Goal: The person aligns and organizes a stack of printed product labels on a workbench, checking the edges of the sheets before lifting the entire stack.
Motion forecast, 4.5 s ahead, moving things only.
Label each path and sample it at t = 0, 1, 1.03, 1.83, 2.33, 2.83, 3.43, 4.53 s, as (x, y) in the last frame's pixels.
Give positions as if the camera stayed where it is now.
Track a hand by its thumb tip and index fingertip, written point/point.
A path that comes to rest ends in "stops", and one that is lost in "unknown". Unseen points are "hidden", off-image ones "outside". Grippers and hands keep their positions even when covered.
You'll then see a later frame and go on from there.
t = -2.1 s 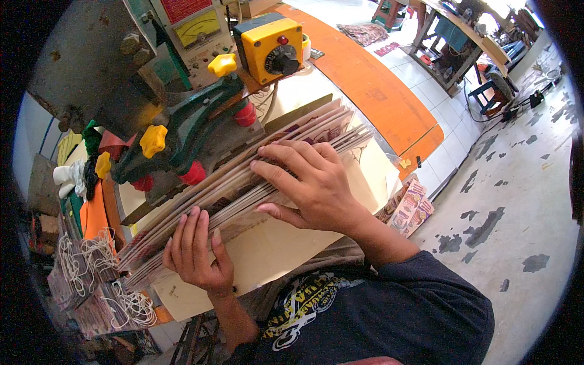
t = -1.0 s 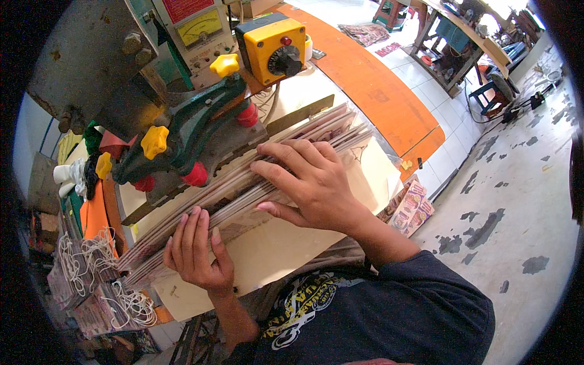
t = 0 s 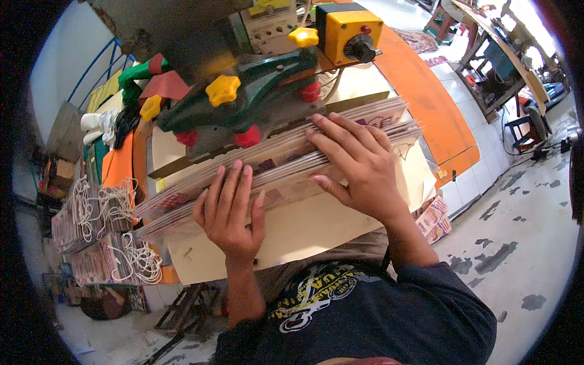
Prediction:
right hand: (318, 175)/(314, 132) (317, 178)/(316, 137) (316, 178)/(315, 137) (312, 178)/(315, 139) (311, 181)/(315, 138) (309, 181)/(313, 138) (309, 182)/(316, 143) (312, 181)/(319, 145)

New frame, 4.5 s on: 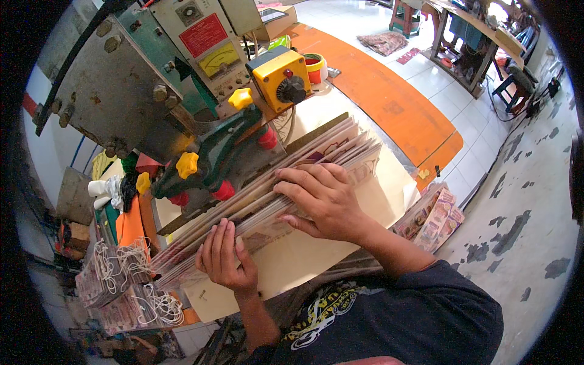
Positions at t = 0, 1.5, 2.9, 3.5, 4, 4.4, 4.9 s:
stack of printed label sheets: (259, 204) (258, 204) (258, 203) (260, 203) (258, 210) (244, 213) (243, 225)
left hand: (236, 239)/(229, 223) (237, 240)/(231, 223) (238, 238)/(229, 221) (239, 239)/(231, 221) (241, 234)/(231, 217) (246, 233)/(234, 216) (254, 233)/(233, 214)
right hand: (287, 217)/(283, 186) (289, 215)/(282, 186) (288, 212)/(281, 181) (291, 212)/(298, 194) (305, 214)/(306, 200) (306, 210)/(306, 197) (318, 208)/(309, 196)

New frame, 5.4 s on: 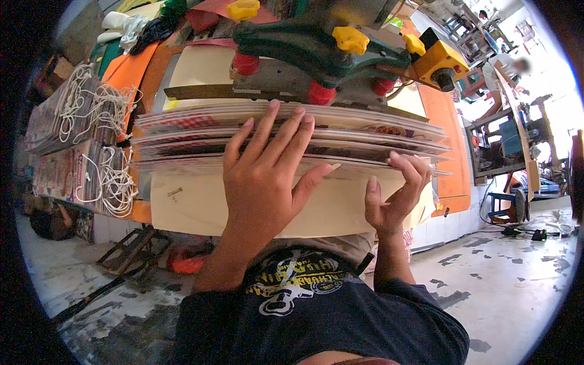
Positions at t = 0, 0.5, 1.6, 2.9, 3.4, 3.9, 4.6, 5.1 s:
left hand: (324, 167)/(308, 119) (327, 171)/(307, 123) (324, 170)/(304, 138) (324, 172)/(310, 121) (325, 171)/(311, 118) (327, 172)/(311, 119) (320, 168)/(309, 116) (319, 166)/(308, 111)
right hand: (375, 178)/(394, 154) (370, 174)/(378, 158) (357, 161)/(370, 153) (352, 150)/(373, 132) (353, 151)/(370, 134) (353, 153)/(372, 133) (353, 153)/(372, 128) (361, 159)/(395, 124)

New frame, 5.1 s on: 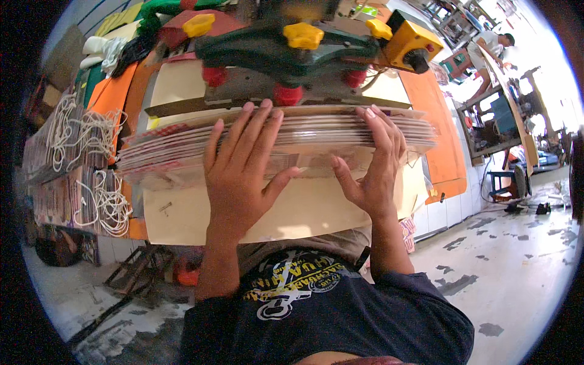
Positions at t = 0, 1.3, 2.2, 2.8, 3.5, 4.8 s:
stack of printed label sheets: (287, 141) (288, 137) (322, 236) (292, 179) (274, 170) (262, 164)
left hand: (296, 166)/(277, 113) (109, 163)/(121, 143) (77, 214)/(109, 199) (84, 178)/(111, 154) (110, 191)/(134, 157) (146, 176)/(143, 155)
right hand: (339, 154)/(368, 114) (411, 135)/(396, 125) (443, 228)/(417, 178) (441, 168)/(415, 145) (427, 158)/(419, 118) (406, 162)/(408, 145)

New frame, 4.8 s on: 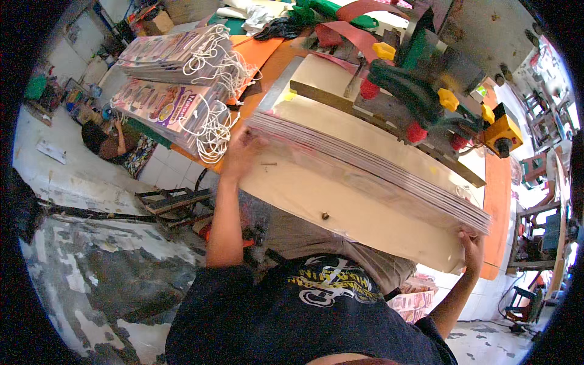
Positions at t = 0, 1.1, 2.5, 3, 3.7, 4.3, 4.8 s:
stack of printed label sheets: (360, 175) (359, 202) (338, 191) stops
single printed label sheet with string: (173, 47) (173, 47) (173, 47) (173, 47) (166, 47) (160, 50) (192, 69)
left hand: (265, 130)/(266, 114) (264, 137)/(256, 153) (270, 141)/(260, 152) (189, 77)/(186, 73) (176, 62)/(183, 42) (182, 54)/(183, 40) (242, 124)/(231, 113)
right hand: (462, 231)/(469, 218) (458, 243)/(453, 251) (369, 246)/(363, 200) (369, 246)/(364, 198) (368, 244)/(363, 197) (367, 245)/(362, 200) (378, 242)/(368, 191)

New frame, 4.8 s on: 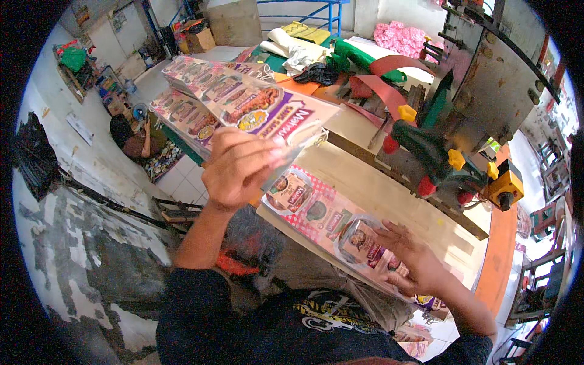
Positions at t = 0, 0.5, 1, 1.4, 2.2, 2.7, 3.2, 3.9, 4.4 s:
single printed label sheet with string: (239, 99) (274, 150) (309, 141) (328, 165) (334, 182) (367, 200) (389, 210) (392, 237) (380, 230)
left hand: (282, 160)/(278, 150) (346, 253)/(352, 252) (212, 171)/(224, 158) (250, 154)/(274, 147) (272, 173)/(284, 162) (248, 161)/(273, 148) (276, 166)/(293, 159) (273, 179)/(294, 167) (263, 169)/(280, 161)
right hand: (380, 279)/(378, 234) (397, 206)/(353, 203) (407, 203)/(393, 189) (434, 232)/(425, 216) (474, 244)/(464, 237) (485, 257)/(475, 250) (501, 267)/(497, 256) (501, 258)/(492, 248) (501, 259)/(491, 248)

